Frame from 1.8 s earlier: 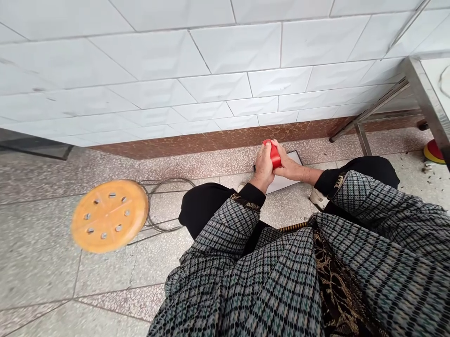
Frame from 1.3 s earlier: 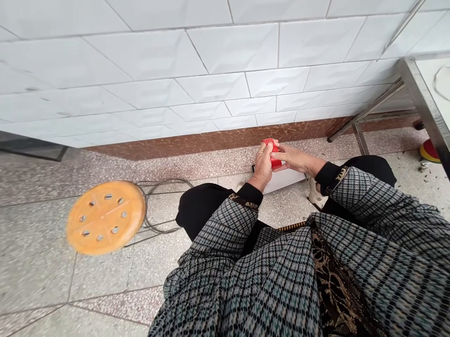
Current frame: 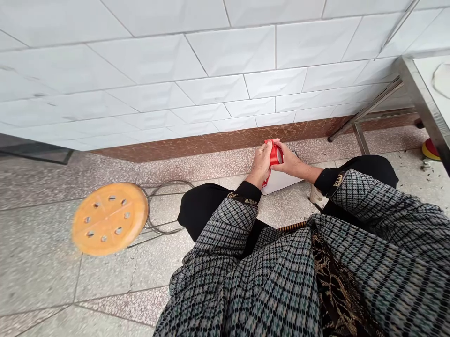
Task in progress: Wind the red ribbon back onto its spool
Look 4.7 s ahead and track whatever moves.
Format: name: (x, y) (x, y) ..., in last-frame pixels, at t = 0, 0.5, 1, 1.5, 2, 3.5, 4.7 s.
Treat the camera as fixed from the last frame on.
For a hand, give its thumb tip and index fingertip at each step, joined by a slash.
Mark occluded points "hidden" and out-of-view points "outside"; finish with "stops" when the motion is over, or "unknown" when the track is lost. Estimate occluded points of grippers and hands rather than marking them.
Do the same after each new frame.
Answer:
left hand: (271, 138)/(278, 141) (271, 140)/(278, 141) (270, 141)/(275, 146) (272, 144)/(272, 147) stops
right hand: (269, 168)/(267, 142) (270, 159)/(270, 150) (272, 165)/(271, 158) (275, 171)/(269, 155) (275, 171)/(269, 146) (278, 174)/(267, 152) (268, 165)/(269, 156)

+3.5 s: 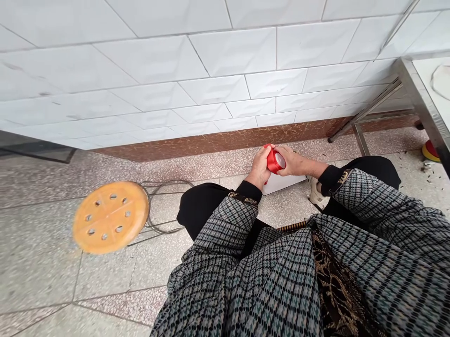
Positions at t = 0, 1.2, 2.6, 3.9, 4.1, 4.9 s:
right hand: (278, 173)/(267, 152) (269, 164)/(269, 155) (274, 173)/(270, 152) (273, 171)/(269, 151) (274, 171)/(269, 149) (269, 161)/(269, 154)

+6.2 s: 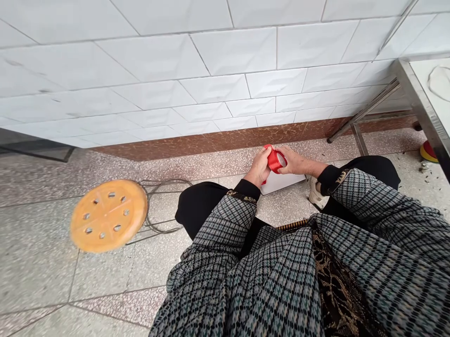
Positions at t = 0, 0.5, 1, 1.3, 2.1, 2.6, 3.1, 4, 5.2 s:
red ribbon spool: (277, 161) (275, 157) (271, 153) (270, 155) (276, 159) (277, 163) (276, 163) stops
left hand: (271, 145)/(271, 148) (265, 142)/(267, 147) (262, 141)/(265, 146) (263, 144)/(265, 147) (269, 141)/(274, 147) (270, 142)/(271, 147) (273, 148)/(271, 149) (265, 143)/(269, 148) (270, 146)/(268, 148)
right hand: (277, 172)/(269, 152) (272, 168)/(268, 144) (267, 162)/(269, 143) (266, 165)/(268, 143) (270, 161)/(269, 148) (274, 170)/(270, 154) (276, 174)/(268, 153) (270, 162)/(272, 158) (275, 170)/(270, 152)

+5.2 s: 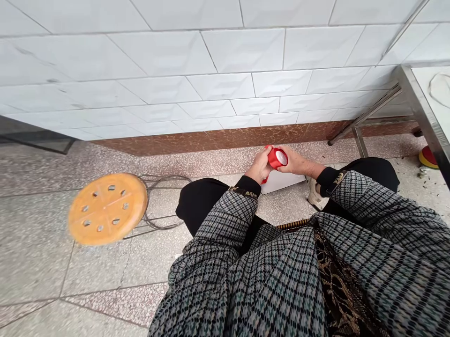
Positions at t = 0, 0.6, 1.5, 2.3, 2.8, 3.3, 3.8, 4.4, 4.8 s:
red ribbon spool: (278, 158) (278, 157) (278, 161) (276, 156) (280, 161) (280, 164) (277, 163) (277, 169) (276, 164)
left hand: (273, 145)/(271, 147) (267, 140)/(270, 148) (273, 142)/(274, 148) (271, 143)/(276, 142) (272, 145)/(278, 145) (272, 143)/(274, 147) (274, 147)/(275, 150) (277, 154)/(278, 155) (272, 149)/(276, 148)
right hand: (277, 169)/(272, 151) (272, 163)/(271, 149) (274, 167)/(272, 152) (274, 167)/(271, 147) (272, 164)/(274, 152) (277, 169)/(275, 157) (277, 172)/(272, 154) (278, 179)/(268, 160) (275, 175)/(267, 153)

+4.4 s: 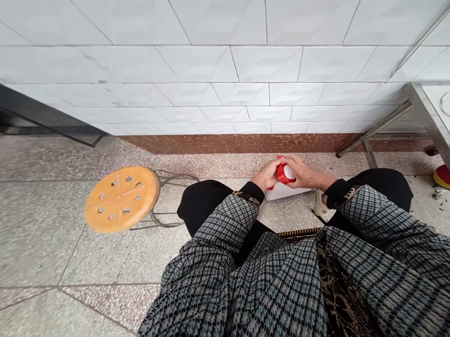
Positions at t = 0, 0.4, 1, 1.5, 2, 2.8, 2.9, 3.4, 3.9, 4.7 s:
right hand: (286, 183)/(278, 164) (283, 179)/(277, 157) (282, 174)/(283, 164) (284, 175)/(280, 165) (285, 178)/(280, 161) (282, 176)/(282, 157) (281, 168)/(284, 156) (284, 174)/(283, 168) (286, 178)/(279, 171) (287, 180)/(279, 162)

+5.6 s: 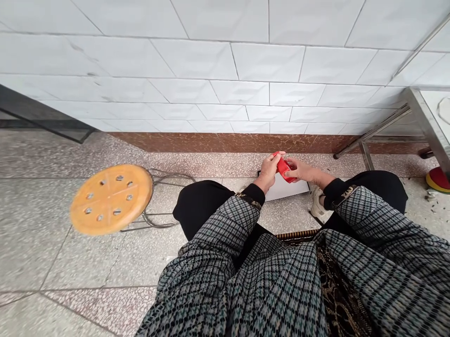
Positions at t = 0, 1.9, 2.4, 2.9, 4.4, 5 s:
right hand: (281, 176)/(280, 163) (284, 177)/(280, 167) (286, 184)/(277, 161) (282, 178)/(280, 158) (285, 184)/(279, 164) (281, 174)/(282, 162)

